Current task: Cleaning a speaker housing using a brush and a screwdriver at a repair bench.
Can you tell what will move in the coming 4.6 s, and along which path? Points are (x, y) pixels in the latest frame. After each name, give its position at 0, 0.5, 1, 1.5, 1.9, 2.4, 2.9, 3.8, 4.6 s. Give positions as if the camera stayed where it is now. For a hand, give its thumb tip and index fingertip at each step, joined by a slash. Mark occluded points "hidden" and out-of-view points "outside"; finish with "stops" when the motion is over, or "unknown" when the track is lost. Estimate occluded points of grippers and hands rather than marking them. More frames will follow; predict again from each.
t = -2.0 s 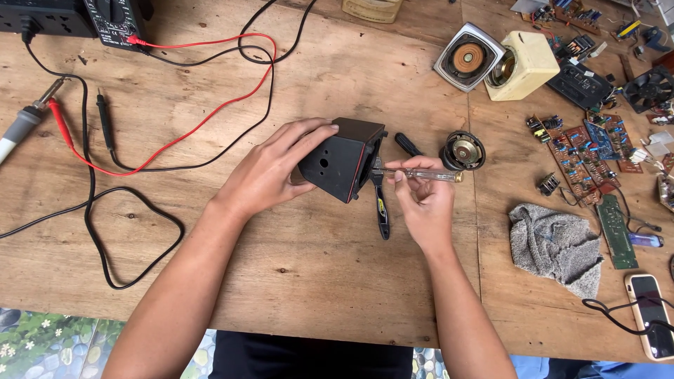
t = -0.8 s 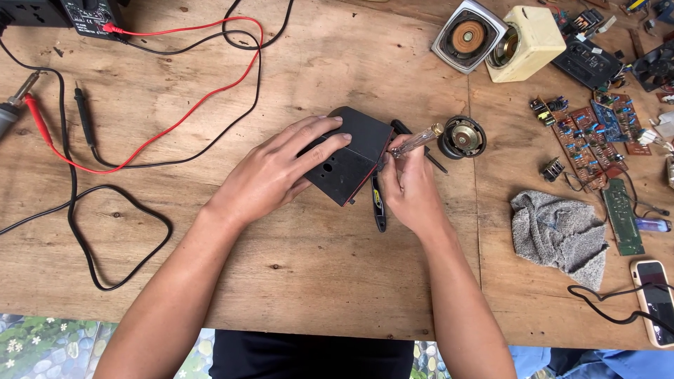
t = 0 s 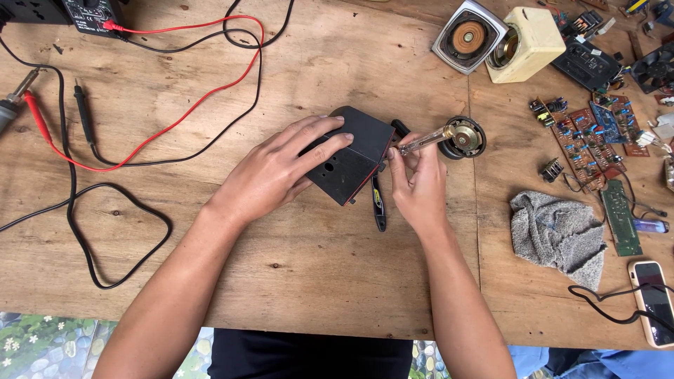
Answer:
clear-handled tester screwdriver: (415, 144) (400, 147) (418, 148) (419, 147) (418, 147) (417, 147) (418, 149) (420, 145) (419, 143)
right hand: (398, 153)/(404, 146) (387, 160)/(389, 147) (400, 153)/(410, 146) (402, 153)/(410, 147) (401, 153)/(409, 147) (400, 153)/(407, 147) (402, 150)/(407, 144) stops

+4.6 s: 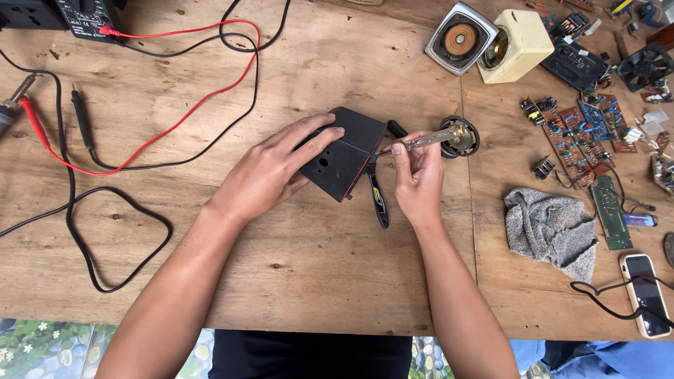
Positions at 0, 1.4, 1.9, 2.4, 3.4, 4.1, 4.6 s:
black speaker housing with red stripe: (341, 153) (344, 165) (345, 164) (344, 163) (344, 162) (346, 168) (342, 177)
clear-handled tester screwdriver: (415, 143) (434, 141) (433, 141) (431, 142) (432, 139) (429, 138) (412, 150)
left hand: (303, 181)/(343, 131) (309, 194)/(330, 125) (316, 197)/(331, 125) (315, 195)/(330, 125) (315, 194)/(328, 125) (319, 200)/(337, 126) (354, 219)/(343, 134)
right hand: (400, 146)/(406, 141) (421, 145)/(422, 142) (421, 144)/(418, 140) (417, 145)/(414, 141) (421, 141)/(420, 140) (414, 143)/(415, 141) (388, 152)/(393, 153)

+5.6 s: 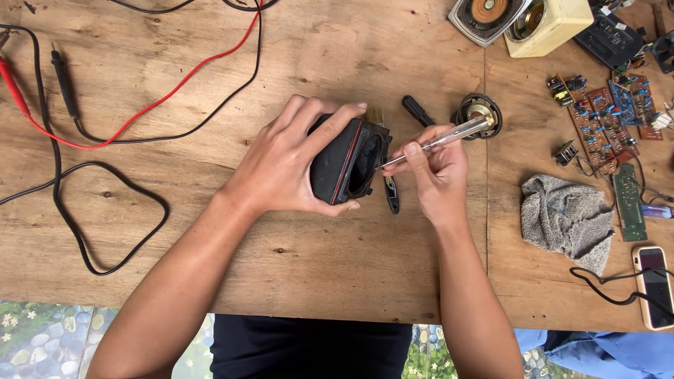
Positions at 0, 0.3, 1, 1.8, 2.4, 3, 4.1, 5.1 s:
clear-handled tester screwdriver: (435, 142) (433, 145) (435, 142) (421, 139) (423, 138) (423, 138) (414, 143) (415, 140)
left hand: (359, 208)/(359, 108) (362, 210)/(360, 113) (363, 211)/(361, 116) (363, 212)/(366, 121) (361, 212)/(362, 117) (362, 211)/(363, 117) (364, 213)/(366, 121) (365, 213)/(369, 122)
right hand: (405, 146)/(417, 143) (408, 146)/(419, 144) (406, 148)/(415, 148) (398, 148)/(404, 144) (400, 146)/(406, 143) (397, 146)/(404, 143) (386, 151)/(393, 152) (387, 148)/(395, 148)

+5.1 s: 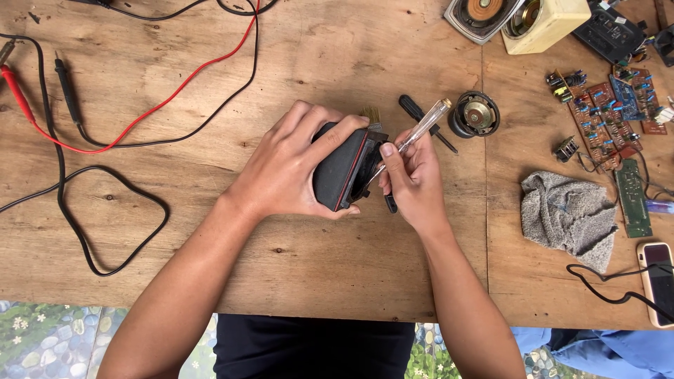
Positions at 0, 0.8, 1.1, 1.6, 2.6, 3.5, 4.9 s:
black speaker housing with red stripe: (348, 166) (346, 167) (346, 165) (345, 165) (344, 162) (334, 142) (316, 102)
clear-handled tester screwdriver: (411, 139) (408, 142) (413, 140) (409, 143) (407, 143) (466, 136) (415, 148)
left hand: (362, 211)/(363, 122) (360, 213)/(363, 122) (360, 213)/(362, 125) (359, 213)/(361, 123) (356, 210)/(355, 116) (346, 206)/(324, 90) (332, 150)/(310, 84)
right hand: (382, 148)/(391, 148) (385, 149)/(392, 148) (391, 145)/(398, 145) (384, 151)/(391, 151) (388, 152)/(391, 154) (446, 135)/(448, 137) (405, 157)/(407, 148)

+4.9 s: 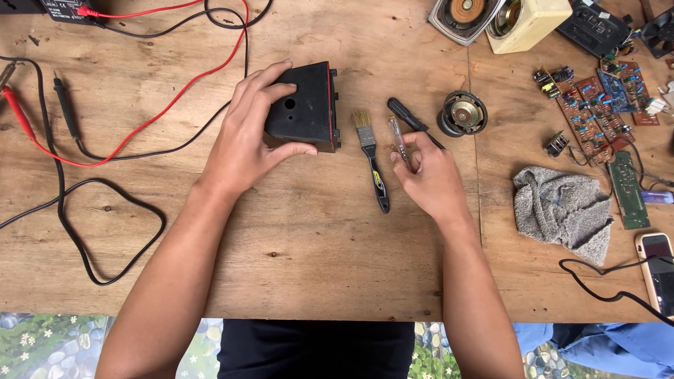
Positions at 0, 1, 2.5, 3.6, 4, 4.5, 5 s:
black speaker housing with red stripe: (301, 106) (313, 89) (329, 86) (332, 88) stops
clear-handled tester screwdriver: (401, 147) (390, 147) (391, 162) stops
black-handled paintbrush: (372, 161) (372, 161) (372, 153) (338, 139) (336, 130) (339, 138) (346, 147)
left hand: (319, 152)/(294, 89) (339, 122)/(302, 83) (323, 143)/(321, 87) (315, 133)/(321, 95) stops
right hand: (395, 157)/(397, 148) (384, 157)/(391, 150) (372, 181)/(388, 196) (351, 151)/(340, 151) (348, 140)/(334, 139) (350, 146)/(343, 147) (352, 184)/(366, 180)

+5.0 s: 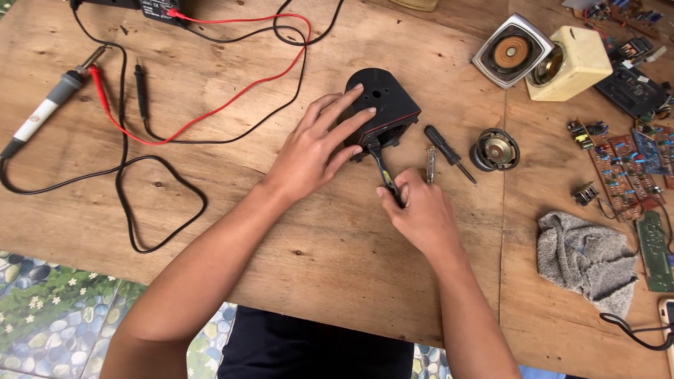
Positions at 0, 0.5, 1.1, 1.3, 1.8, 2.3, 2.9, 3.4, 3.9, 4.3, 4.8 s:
clear-handled tester screwdriver: (430, 174) (430, 174) (430, 174) (430, 174) (430, 174) (430, 174) (436, 137) (446, 117) (456, 99) (451, 94) (464, 149)
left hand: (359, 146)/(375, 112) (360, 146)/(376, 113) (362, 145)/(378, 112) (361, 146)/(377, 112) (360, 146)/(376, 111) (363, 144)/(378, 110) (367, 137)/(378, 96) (367, 139)/(378, 97) (366, 140)/(378, 96) (366, 141)/(378, 98) (367, 149)/(380, 103)
right hand: (382, 199)/(395, 197) (369, 211)/(393, 217) (370, 199)/(391, 197) (370, 196)/(392, 190) (431, 166)/(442, 184) (434, 168)/(448, 180) (428, 172)/(435, 172) (442, 171)/(480, 134) (458, 161)/(490, 158) (450, 159)/(477, 158) (455, 162)/(472, 142)

